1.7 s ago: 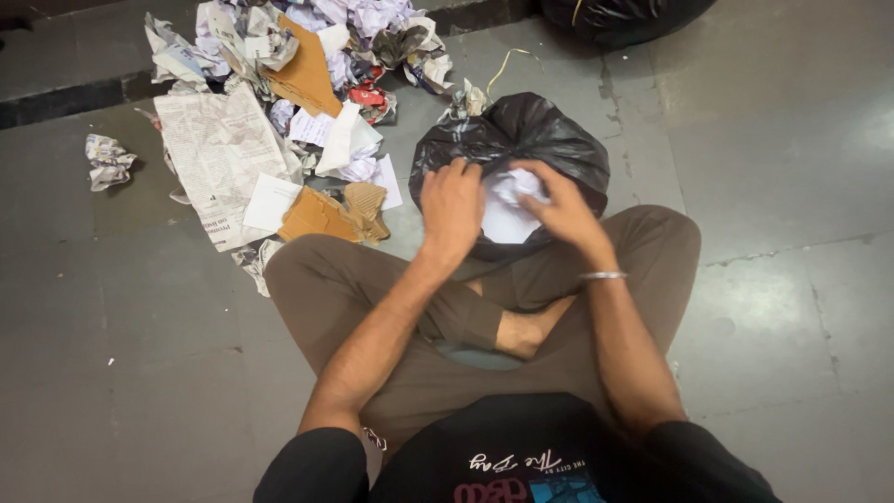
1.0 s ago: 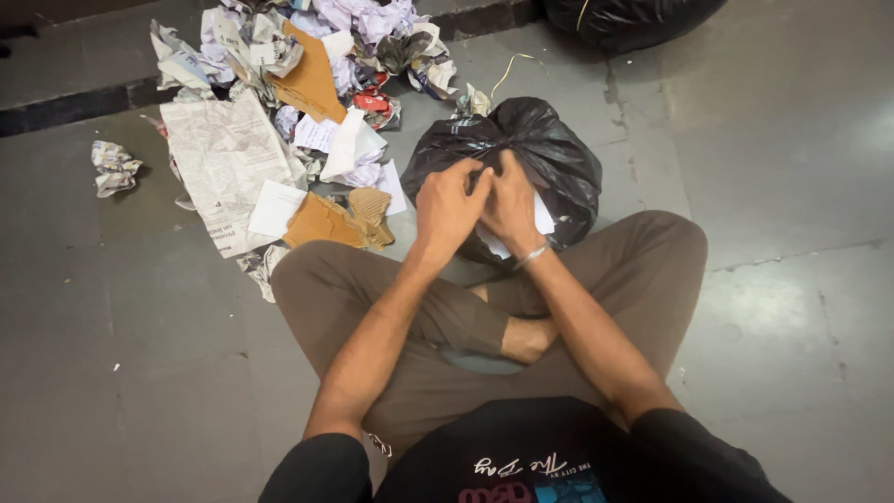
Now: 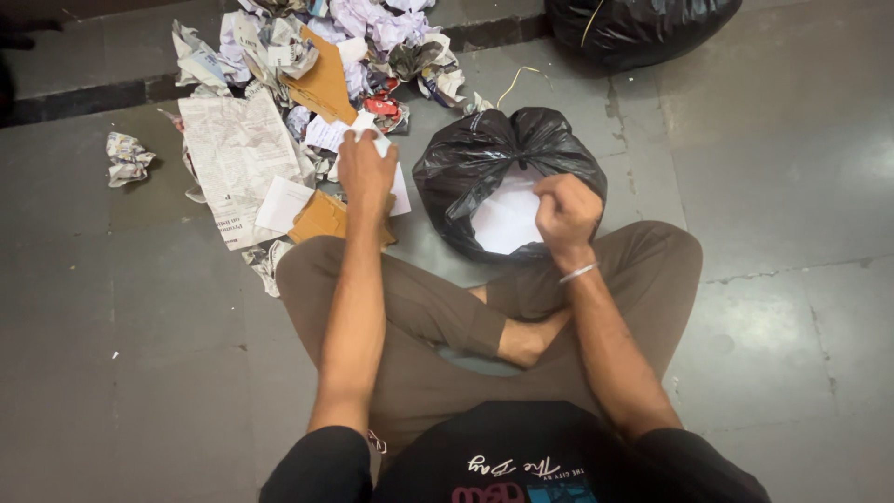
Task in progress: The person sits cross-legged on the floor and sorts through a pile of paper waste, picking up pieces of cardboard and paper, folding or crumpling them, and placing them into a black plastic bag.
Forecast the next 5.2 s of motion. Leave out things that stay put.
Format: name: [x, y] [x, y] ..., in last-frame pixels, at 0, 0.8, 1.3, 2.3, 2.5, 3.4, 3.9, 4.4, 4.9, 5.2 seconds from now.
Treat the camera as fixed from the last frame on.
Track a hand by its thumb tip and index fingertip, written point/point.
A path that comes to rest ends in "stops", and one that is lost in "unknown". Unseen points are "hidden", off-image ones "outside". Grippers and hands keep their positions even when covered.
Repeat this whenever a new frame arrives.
creased white paper sheet: [366, 137] [370, 83] [500, 174] [555, 197] [553, 190] [520, 198] [536, 210] [527, 205] [536, 191] [541, 202]
left hand: [395, 144]/[377, 137] [384, 127]/[363, 105] [478, 188]/[484, 164] [537, 228]/[519, 142] [548, 224]/[532, 158] [497, 189]/[501, 174] [502, 205]/[511, 174] [501, 201]/[508, 195] [487, 172]/[495, 139] [517, 205]/[516, 180]
right hand: [552, 189]/[539, 188] [560, 181]/[547, 179] [497, 222]/[555, 140] [585, 194]/[577, 197] [569, 187]/[564, 184] [537, 192]/[543, 166] [571, 180]/[579, 182] [569, 212]/[542, 162] [578, 183]/[573, 177] [576, 175]/[572, 165]

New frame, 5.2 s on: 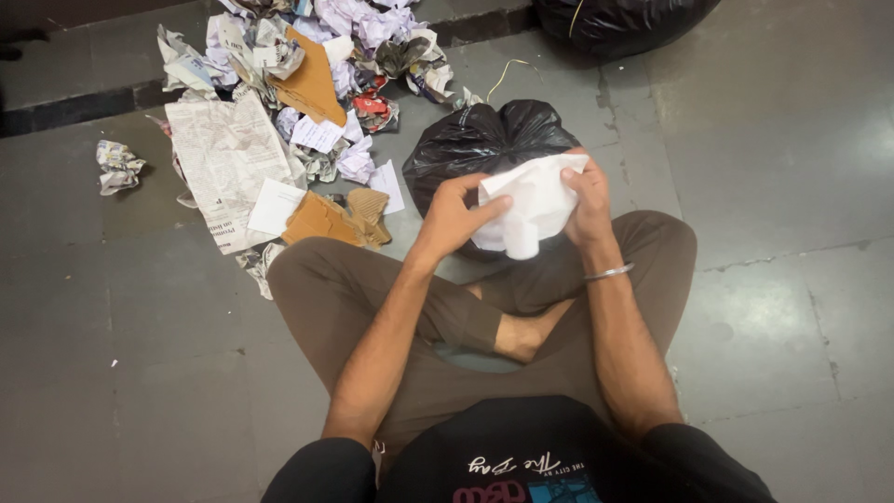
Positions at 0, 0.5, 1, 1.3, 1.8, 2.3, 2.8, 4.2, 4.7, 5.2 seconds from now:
creased white paper sheet: [529, 200] [521, 192] [533, 173] [556, 206] hidden hidden hidden hidden hidden hidden
crumpled pale lavender paper: [355, 161] [355, 161] [355, 161] [355, 161] [355, 161] [355, 161] [354, 159] [521, 200] [534, 206] [545, 179]
left hand: [507, 203]/[506, 178] [494, 187]/[487, 170] [516, 195]/[514, 167] [482, 193]/[479, 159] [466, 175]/[469, 164] [471, 178]/[472, 169] [401, 157]/[389, 150] [524, 204]/[514, 166] [482, 189]/[477, 174] [493, 193]/[490, 182]
right hand: [566, 171]/[561, 161] [532, 180]/[542, 157] [532, 179]/[535, 151] [552, 202]/[548, 196] [531, 188]/[539, 192] [540, 186]/[544, 171] [525, 181]/[527, 176] [523, 206]/[544, 179] [538, 212]/[524, 189] [547, 185]/[556, 178]

